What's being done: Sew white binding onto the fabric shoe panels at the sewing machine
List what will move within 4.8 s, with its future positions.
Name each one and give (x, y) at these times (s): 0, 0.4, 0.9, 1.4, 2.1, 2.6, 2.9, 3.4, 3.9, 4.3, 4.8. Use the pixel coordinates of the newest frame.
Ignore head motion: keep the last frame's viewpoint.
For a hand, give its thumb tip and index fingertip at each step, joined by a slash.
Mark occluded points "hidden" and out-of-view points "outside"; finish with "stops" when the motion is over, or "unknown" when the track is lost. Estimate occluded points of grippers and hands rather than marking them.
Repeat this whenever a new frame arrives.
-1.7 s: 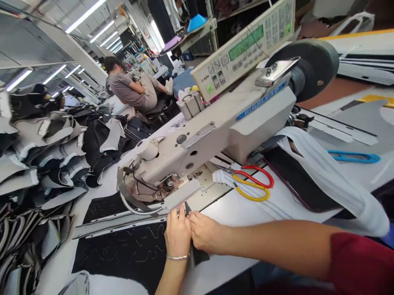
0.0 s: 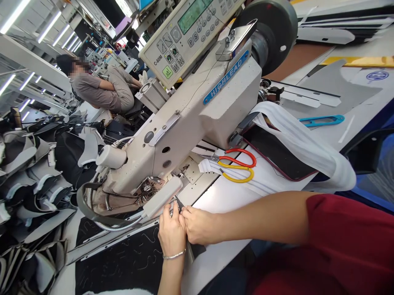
black fabric panel with orange stripe: (120, 256) (121, 256) (120, 257) (122, 254) (122, 257) (118, 257) (117, 260) (116, 260) (114, 255) (113, 254) (113, 252)
right hand: (189, 234)/(190, 230) (188, 233)/(188, 229) (189, 233)/(187, 228) (188, 234)/(190, 232) (189, 234)/(190, 231) (188, 234)/(186, 228) (191, 237)/(193, 235) (189, 235)/(194, 235) (184, 225)/(187, 225) stops

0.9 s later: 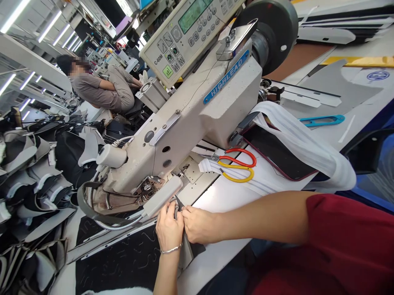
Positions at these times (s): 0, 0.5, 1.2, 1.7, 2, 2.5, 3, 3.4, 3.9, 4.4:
black fabric panel with orange stripe: (120, 256) (122, 254) (122, 256) (118, 257) (117, 259) (116, 259) (115, 254) stops
right hand: (189, 232)/(187, 228) (188, 234)/(189, 231) (189, 233)/(189, 230) (187, 234)/(186, 227) (190, 237)/(193, 234) (189, 234)/(193, 234) (184, 225)/(187, 225) (183, 226)/(186, 225) stops

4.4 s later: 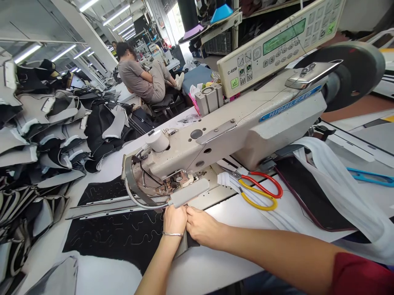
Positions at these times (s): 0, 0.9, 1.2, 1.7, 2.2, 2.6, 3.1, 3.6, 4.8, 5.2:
left hand: (181, 206)/(183, 202) (180, 206)/(184, 197) (177, 213)/(182, 199) (181, 214)/(185, 202) (178, 211)/(183, 203) (179, 217)/(183, 202) (184, 213)/(186, 201) (182, 205)/(184, 199) (179, 222)/(181, 211) (185, 222)/(188, 215)
right hand: (188, 228)/(187, 226) (189, 230)/(185, 224) (192, 236)/(184, 230) (184, 233)/(190, 238) (183, 232)/(182, 227) (192, 239)/(184, 226) (193, 246)/(190, 237) (189, 231)/(188, 226) (189, 243)/(183, 226) (186, 249)/(184, 233)

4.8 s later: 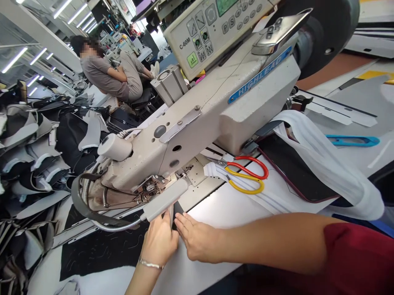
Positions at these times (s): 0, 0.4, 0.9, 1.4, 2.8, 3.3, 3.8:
black fabric panel with orange stripe: (108, 242) (108, 247) (100, 245) (99, 238) (94, 221) (78, 246) hidden
left hand: (169, 225)/(172, 212) (174, 226)/(178, 217) (168, 212)/(175, 204) (163, 221)/(170, 207) (156, 204)/(160, 197) (113, 249)/(115, 234) unknown
right hand: (183, 245)/(175, 229) (181, 250)/(178, 235) (178, 235)/(176, 227) (177, 243)/(171, 228) (171, 224)/(160, 225) (163, 245)/(150, 231) unknown

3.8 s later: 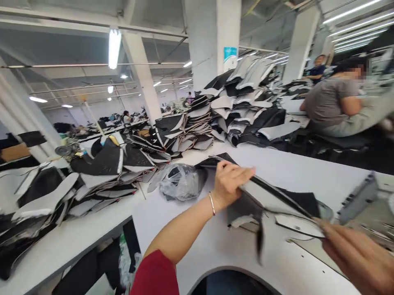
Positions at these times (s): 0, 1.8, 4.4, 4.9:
black fabric panel with orange stripe: (265, 197) (286, 199) (255, 218) (274, 192)
gray curved fabric panel: hidden hidden (100, 194) (265, 228)
left hand: (247, 180)/(259, 170) (277, 233)/(291, 226) (102, 211)/(64, 199) (323, 263)/(329, 254)

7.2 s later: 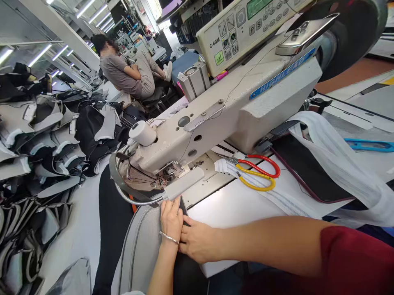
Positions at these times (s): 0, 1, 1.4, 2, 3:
black fabric panel with orange stripe: (117, 221) (117, 218) (116, 218) (115, 219) (117, 206)
gray curved fabric panel: (143, 246) (148, 238) (149, 238) (144, 238) (157, 217)
left hand: (176, 206)/(180, 196) (179, 197)/(182, 192) (180, 197)/(183, 190) (171, 209)/(174, 199) (179, 207)/(185, 200)
right hand: (184, 254)/(176, 248) (189, 237)/(182, 232) (191, 239)/(186, 233) (192, 246)/(184, 233) (196, 235)/(198, 236)

